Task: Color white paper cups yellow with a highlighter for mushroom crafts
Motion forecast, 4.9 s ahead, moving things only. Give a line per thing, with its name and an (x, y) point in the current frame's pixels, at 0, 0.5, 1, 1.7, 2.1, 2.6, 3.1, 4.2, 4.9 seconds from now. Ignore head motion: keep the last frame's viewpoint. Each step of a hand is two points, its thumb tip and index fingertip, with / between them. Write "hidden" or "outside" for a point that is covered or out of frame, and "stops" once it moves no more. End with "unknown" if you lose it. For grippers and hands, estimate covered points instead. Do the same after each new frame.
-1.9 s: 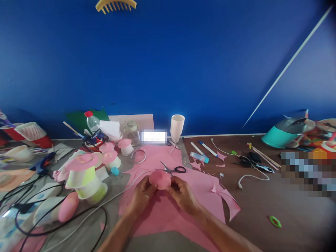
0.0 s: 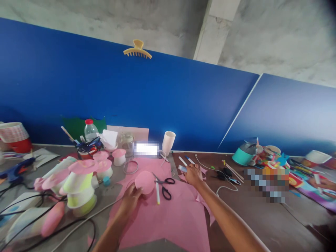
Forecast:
blue glue stick: (183, 169) (170, 173) (160, 189) (154, 188) (153, 188) (149, 184) stops
smartphone with lit screen: (146, 149) (146, 149) (146, 149) (146, 149) (146, 149) (147, 150) (145, 149) (152, 140) (152, 139)
left hand: (144, 185)/(144, 188) (139, 186)/(137, 182) unknown
right hand: (186, 171)/(183, 169) (170, 175)/(168, 174) (159, 192)/(159, 188) (166, 177)/(163, 178) (163, 164)/(160, 161) (160, 152)/(160, 149) (154, 148)/(152, 144) (157, 137)/(156, 137) (157, 140)/(156, 139)

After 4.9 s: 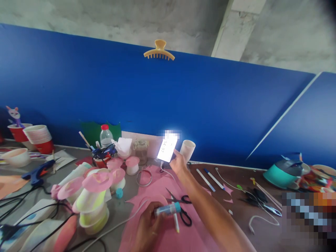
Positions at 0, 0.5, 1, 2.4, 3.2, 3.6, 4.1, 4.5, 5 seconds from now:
smartphone with lit screen: (167, 147) (167, 147) (167, 146) (164, 147) (164, 156) (160, 158) stops

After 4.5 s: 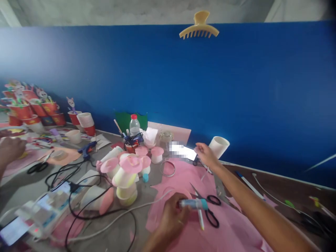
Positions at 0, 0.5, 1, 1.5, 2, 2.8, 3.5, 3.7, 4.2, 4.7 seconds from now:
blue glue stick: (194, 204) (196, 207) (201, 213) (201, 214) (198, 214) (200, 221) (200, 219) (198, 220) (198, 219) (216, 210)
left hand: (188, 206)/(189, 205) (190, 207)/(189, 205) (200, 217)/(195, 209) (198, 216)/(195, 209) (195, 214)/(193, 211) (197, 219)/(194, 216) (195, 217)/(192, 216) (196, 220)/(192, 218) (196, 218)/(191, 216) (184, 199)/(183, 195)
right hand: (194, 149)/(193, 145) (217, 219)/(209, 202) (212, 215)/(205, 208) (213, 220)/(207, 217) (211, 214)/(205, 227) (206, 209)/(201, 237) (209, 224)/(204, 227) (203, 212)/(202, 242) (205, 210)/(201, 239) (223, 221)/(215, 214)

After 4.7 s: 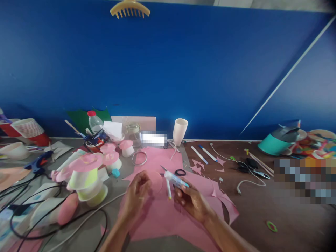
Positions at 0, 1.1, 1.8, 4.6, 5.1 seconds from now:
pink paper circle: (154, 182) (155, 184) (156, 191) (158, 182) (159, 189)
blue glue stick: (176, 180) (177, 180) (171, 189) (183, 178) (183, 178)
left hand: (150, 181)/(150, 178) (148, 186)/(153, 180) (151, 191)/(156, 186) (154, 181)/(152, 182) (157, 195)/(163, 192)
right hand: (180, 186)/(176, 184) (180, 184)/(176, 178) (170, 194)/(169, 186) (185, 179)/(182, 175) (185, 179)/(182, 175)

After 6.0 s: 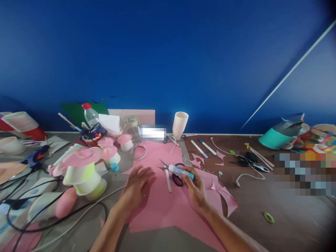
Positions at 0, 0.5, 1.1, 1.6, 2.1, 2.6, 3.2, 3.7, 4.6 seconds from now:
pink paper circle: (156, 185) (157, 186) (157, 187) (157, 189) (158, 196) (157, 182) (156, 177) (158, 179) (158, 184)
blue glue stick: (181, 172) (181, 173) (180, 173) (179, 174) (178, 174) (177, 174) (177, 177) (177, 176) (172, 185)
left hand: (149, 182)/(157, 176) (152, 186)/(158, 180) (148, 190)/(157, 183) (156, 199)/(160, 187) (154, 199)/(155, 196) (150, 182)/(154, 169) (145, 173)/(147, 171) (151, 180)/(156, 178) (151, 189)/(158, 178)
right hand: (184, 172)/(181, 169) (183, 173)/(181, 169) (182, 174)/(180, 171) (181, 175)/(177, 172) (180, 174)/(177, 172) (180, 175)/(177, 172) (178, 178)/(177, 173) (178, 178)/(176, 172) (172, 187)/(169, 181)

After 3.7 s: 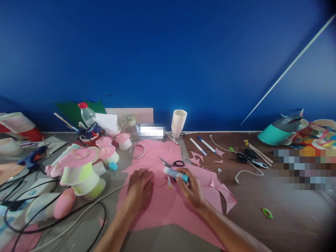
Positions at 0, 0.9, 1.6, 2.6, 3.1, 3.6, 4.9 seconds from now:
blue glue stick: (176, 174) (171, 183) (171, 185) (167, 184) stops
left hand: (150, 179)/(155, 177) (151, 187)/(158, 177) (153, 190)/(158, 177) (162, 191)/(163, 183) (160, 188)/(161, 185) stops
right hand: (177, 176)/(175, 171) (171, 185)/(168, 180) (173, 188)/(169, 183) (171, 183)/(169, 180) (174, 178)/(171, 180) (173, 176)/(173, 187) (170, 188)/(167, 174)

